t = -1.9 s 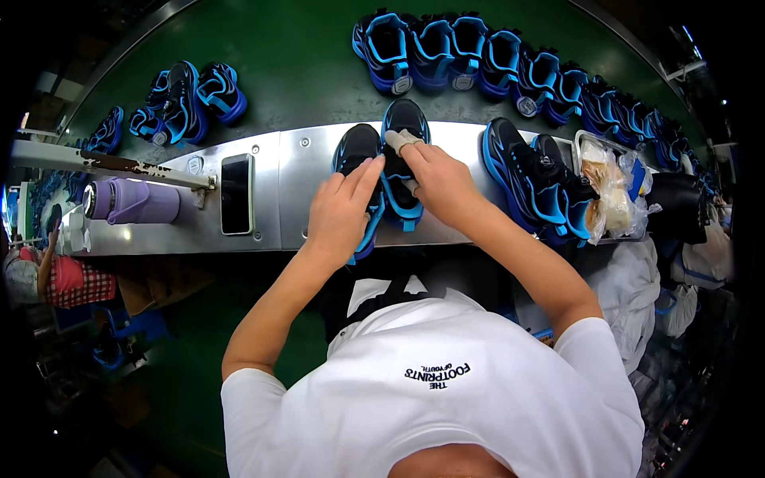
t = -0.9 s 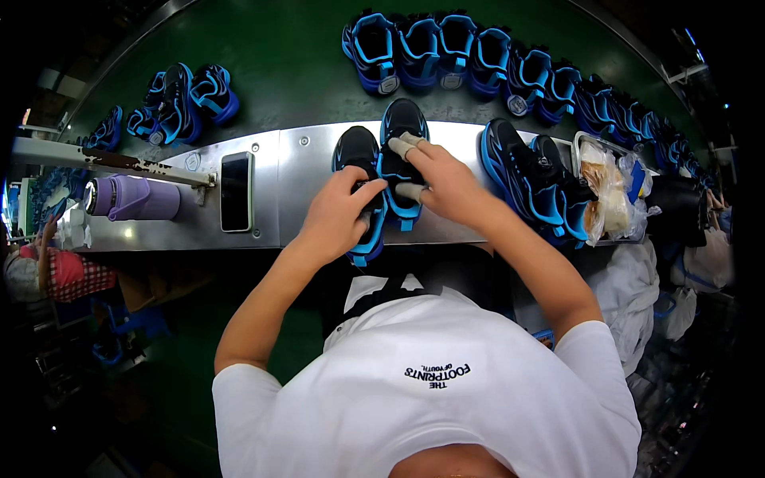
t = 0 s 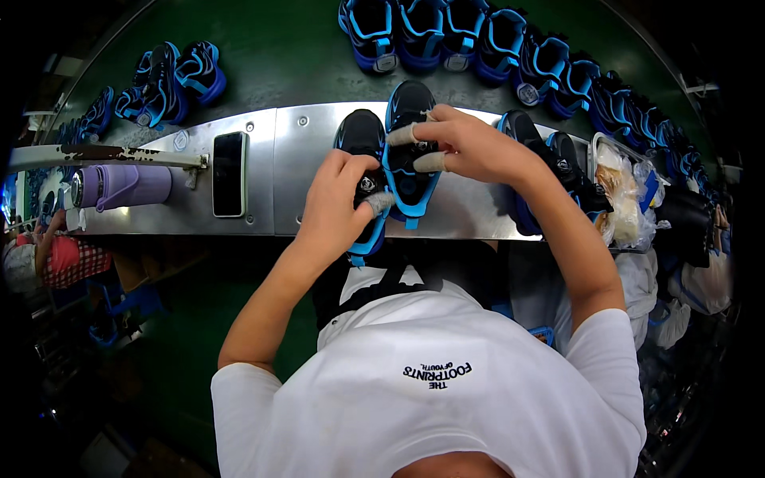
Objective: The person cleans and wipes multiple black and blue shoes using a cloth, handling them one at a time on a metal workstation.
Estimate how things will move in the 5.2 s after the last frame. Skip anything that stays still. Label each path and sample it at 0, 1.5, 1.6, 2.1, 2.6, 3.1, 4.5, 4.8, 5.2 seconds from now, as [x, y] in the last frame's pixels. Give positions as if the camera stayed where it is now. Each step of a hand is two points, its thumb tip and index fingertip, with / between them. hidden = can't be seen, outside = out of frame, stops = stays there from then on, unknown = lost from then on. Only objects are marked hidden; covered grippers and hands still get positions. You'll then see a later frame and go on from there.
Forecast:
left hand: [365, 196]/[378, 173] [417, 182]/[426, 174] [419, 179]/[430, 172] [423, 183]/[432, 174] [423, 181]/[433, 174] [421, 187]/[428, 175] [367, 210]/[373, 173] [369, 209]/[373, 174] [375, 207]/[378, 182]
right hand: [424, 160]/[412, 141] [421, 166]/[407, 146] [419, 165]/[408, 144] [424, 168]/[409, 146] [423, 165]/[409, 144] [423, 168]/[404, 146] [346, 138]/[340, 123] stops

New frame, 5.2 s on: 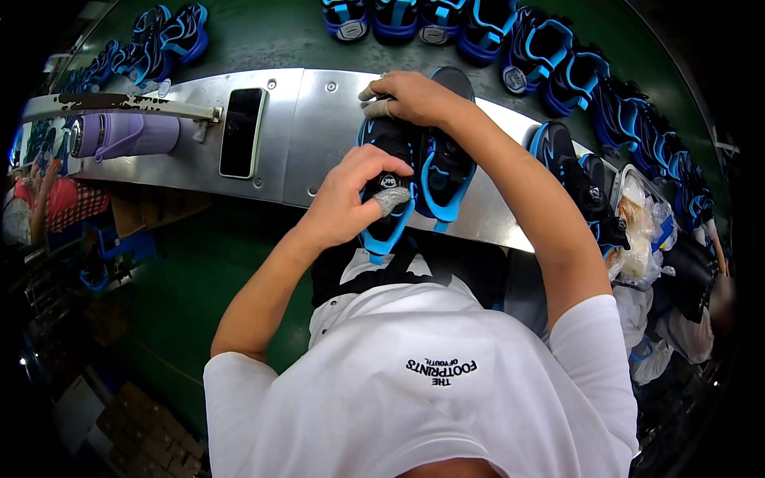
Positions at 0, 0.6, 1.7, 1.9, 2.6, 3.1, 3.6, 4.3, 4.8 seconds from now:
black and blue shoe: [386, 174] [389, 153] outside [222, 12] stops
black and blue shoe: [447, 148] [443, 144] outside outside stops
black and blue shoe: [345, 16] [345, 16] [345, 16] outside [387, 142] [393, 148] [392, 150] [388, 138] [392, 141]
black and blue shoe: [394, 18] [394, 18] [394, 18] outside [448, 140] [452, 148] stops
black and blue shoe: [442, 19] outside [514, 6] stops
black and blue shoe: [486, 29] [481, 0] [554, 40] stops
left hand: [394, 197]/[403, 171] [432, 243]/[432, 226] [245, 13]/outside [326, 21]/[324, 3] [376, 179]/[371, 132] [380, 176]/[412, 144] [386, 185]/[412, 163] [416, 194]/[415, 152] [420, 184]/[414, 136]
right hand: [369, 115]/[365, 98] [392, 19]/[426, 6] [393, 14]/outside [371, 27]/[380, 14] [483, 183]/[480, 124] [461, 158]/[451, 118] [477, 193]/[469, 151] [448, 190]/[442, 146] [441, 189]/[456, 133]

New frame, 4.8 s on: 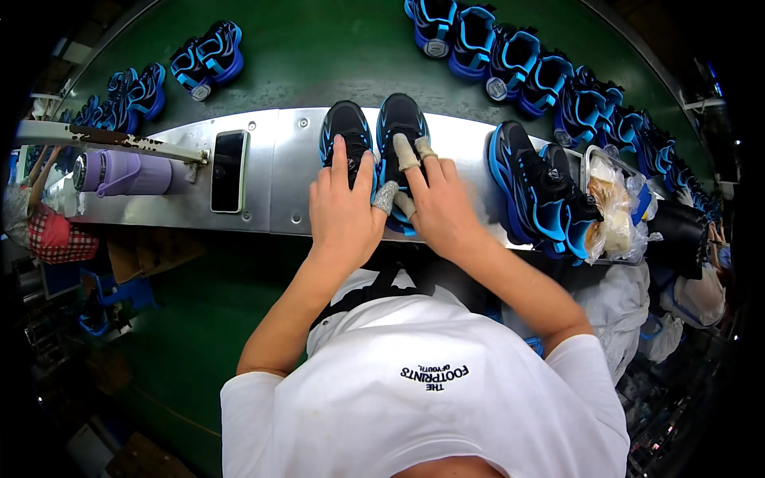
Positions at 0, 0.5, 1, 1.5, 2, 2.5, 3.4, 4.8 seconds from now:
black and blue shoe: [348, 161] [351, 171] [352, 174] [356, 175] [357, 176] [358, 175] [353, 171] [354, 187]
left hand: [380, 197]/[366, 154] [357, 173]/[366, 162] [361, 180]/[365, 162] [357, 186]/[368, 162] [362, 192]/[372, 158] [359, 187]/[362, 157] [410, 205]/[421, 200] [362, 192]/[358, 160]
right hand: [399, 199]/[402, 144] [413, 176]/[399, 159] [417, 177]/[404, 152] [422, 179]/[410, 157] [420, 184]/[405, 159] [415, 182]/[406, 158] [420, 184]/[406, 159] [327, 128]/[322, 111]

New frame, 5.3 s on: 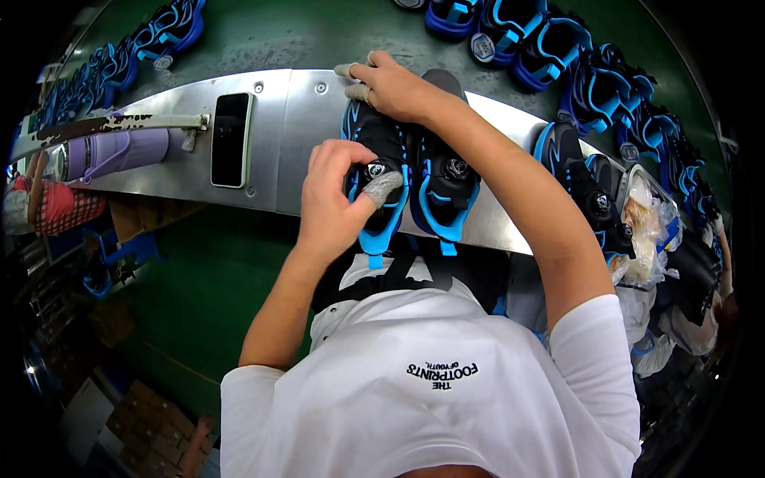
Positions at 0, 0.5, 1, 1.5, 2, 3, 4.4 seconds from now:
black and blue shoe: [375, 171] [376, 169] [374, 155] [307, 111] [193, 17] stops
black and blue shoe: [446, 161] [446, 161] [439, 156] [383, 113] outside stops
black and blue shoe: [409, 4] [409, 4] [409, 4] [409, 4] outside [411, 155] [399, 159]
black and blue shoe: [452, 16] [452, 16] [452, 16] [452, 16] [452, 16] [509, 194] [513, 230]
black and blue shoe: [503, 30] [503, 30] [503, 30] [503, 30] outside outside outside
left hand: [380, 188]/[375, 162] [375, 188]/[382, 166] [425, 244]/[427, 215] [384, 172]/[359, 151] outside [399, 161]/[417, 128] [435, 208]/[427, 157]
right hand: [347, 92]/[338, 71] [356, 77]/[346, 59] [454, 180]/[433, 142] [464, 119]/[465, 90] [511, 59]/[504, 45] [495, 184]/[487, 141] [459, 228]/[468, 177]

